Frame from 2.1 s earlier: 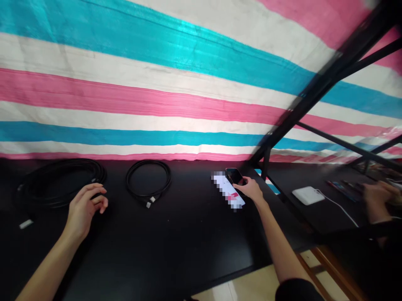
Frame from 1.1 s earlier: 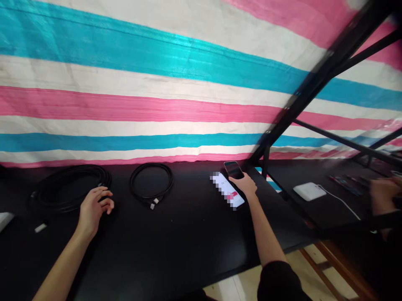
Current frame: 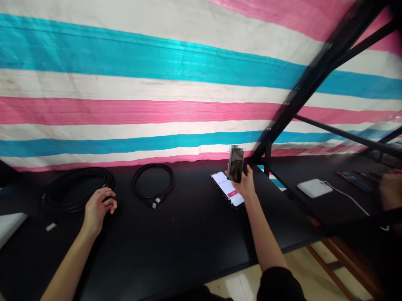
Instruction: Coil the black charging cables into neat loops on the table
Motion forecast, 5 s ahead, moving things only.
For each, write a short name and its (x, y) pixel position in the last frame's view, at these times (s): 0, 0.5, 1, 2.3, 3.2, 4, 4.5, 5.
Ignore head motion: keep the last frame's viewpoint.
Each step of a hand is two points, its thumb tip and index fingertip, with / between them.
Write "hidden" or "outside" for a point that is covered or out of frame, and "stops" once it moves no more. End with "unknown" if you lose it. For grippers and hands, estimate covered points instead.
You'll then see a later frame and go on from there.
right hand: (245, 164)/(229, 163) (233, 168)/(221, 166) (231, 170)/(221, 167) (236, 167)/(226, 167) (234, 166)/(226, 169) (229, 167)/(223, 169) (225, 173)/(220, 165) (229, 171)/(220, 167)

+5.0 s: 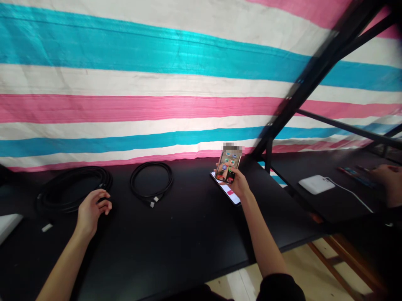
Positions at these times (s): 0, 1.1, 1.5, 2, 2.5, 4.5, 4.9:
dark smartphone: (229, 164) (230, 165) (230, 164) (225, 166) (207, 176) (201, 180) (202, 176)
left hand: (102, 193)/(105, 193) (102, 193)/(105, 192) (102, 194)/(106, 192) (153, 193)/(158, 197) unknown
right hand: (229, 169)/(219, 164) (236, 163)/(224, 162) (234, 164)/(223, 162) (227, 165)/(219, 167) (211, 169)/(197, 179) (204, 179)/(195, 181) (202, 184)/(194, 179)

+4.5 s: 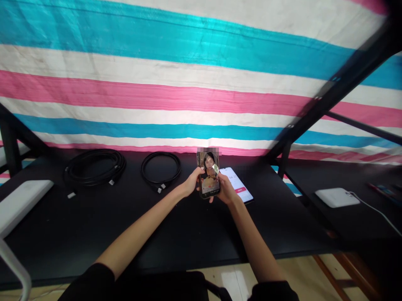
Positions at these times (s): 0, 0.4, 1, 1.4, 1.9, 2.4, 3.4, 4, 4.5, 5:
right hand: (212, 173)/(203, 174) (209, 178)/(201, 172) (210, 173)/(202, 169) (216, 169)/(203, 168) (210, 175)/(203, 169) (208, 176)/(204, 171) (206, 179)/(203, 173) (205, 176)/(203, 173) (209, 170)/(203, 169) (215, 165)/(203, 167)

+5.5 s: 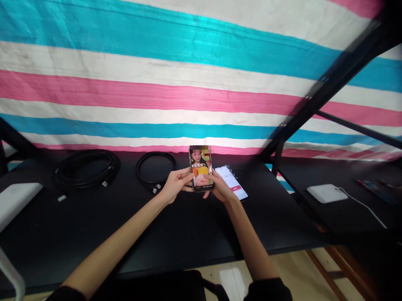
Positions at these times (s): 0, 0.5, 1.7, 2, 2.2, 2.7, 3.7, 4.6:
right hand: (202, 176)/(200, 167) (202, 175)/(200, 169) (210, 167)/(198, 167) (210, 168)/(198, 167) (209, 171)/(200, 166) (208, 172)/(201, 164) (205, 176)/(201, 161) (206, 176)/(201, 164)

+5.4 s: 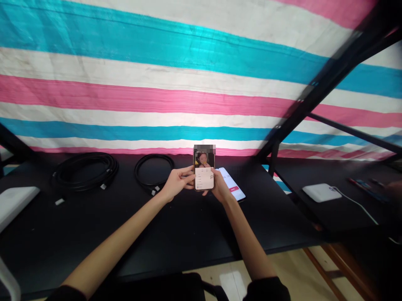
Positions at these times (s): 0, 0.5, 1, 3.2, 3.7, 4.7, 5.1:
dark smartphone: (204, 167) (204, 168) (205, 163) hidden (224, 145) (222, 148) (222, 148)
left hand: (198, 175)/(197, 165) (197, 176)/(197, 167) (201, 172)/(201, 163) (167, 189)/(169, 188) (161, 191)/(165, 189) (105, 183)/(99, 175) (106, 195)/(109, 189)
right hand: (207, 168)/(199, 167) (204, 169)/(199, 167) (197, 182)/(206, 164) unknown

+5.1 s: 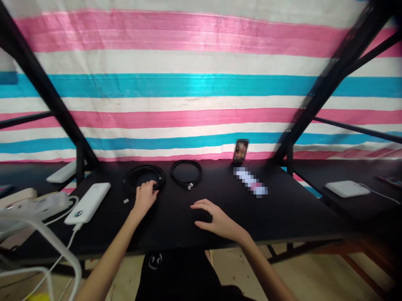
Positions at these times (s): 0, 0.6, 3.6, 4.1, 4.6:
shorter black cable: (186, 173) (186, 172) hidden hidden (181, 227)
left hand: (156, 189)/(156, 185) (161, 190)/(165, 180) unknown
right hand: (197, 222)/(191, 208) (187, 189)/(183, 180) unknown

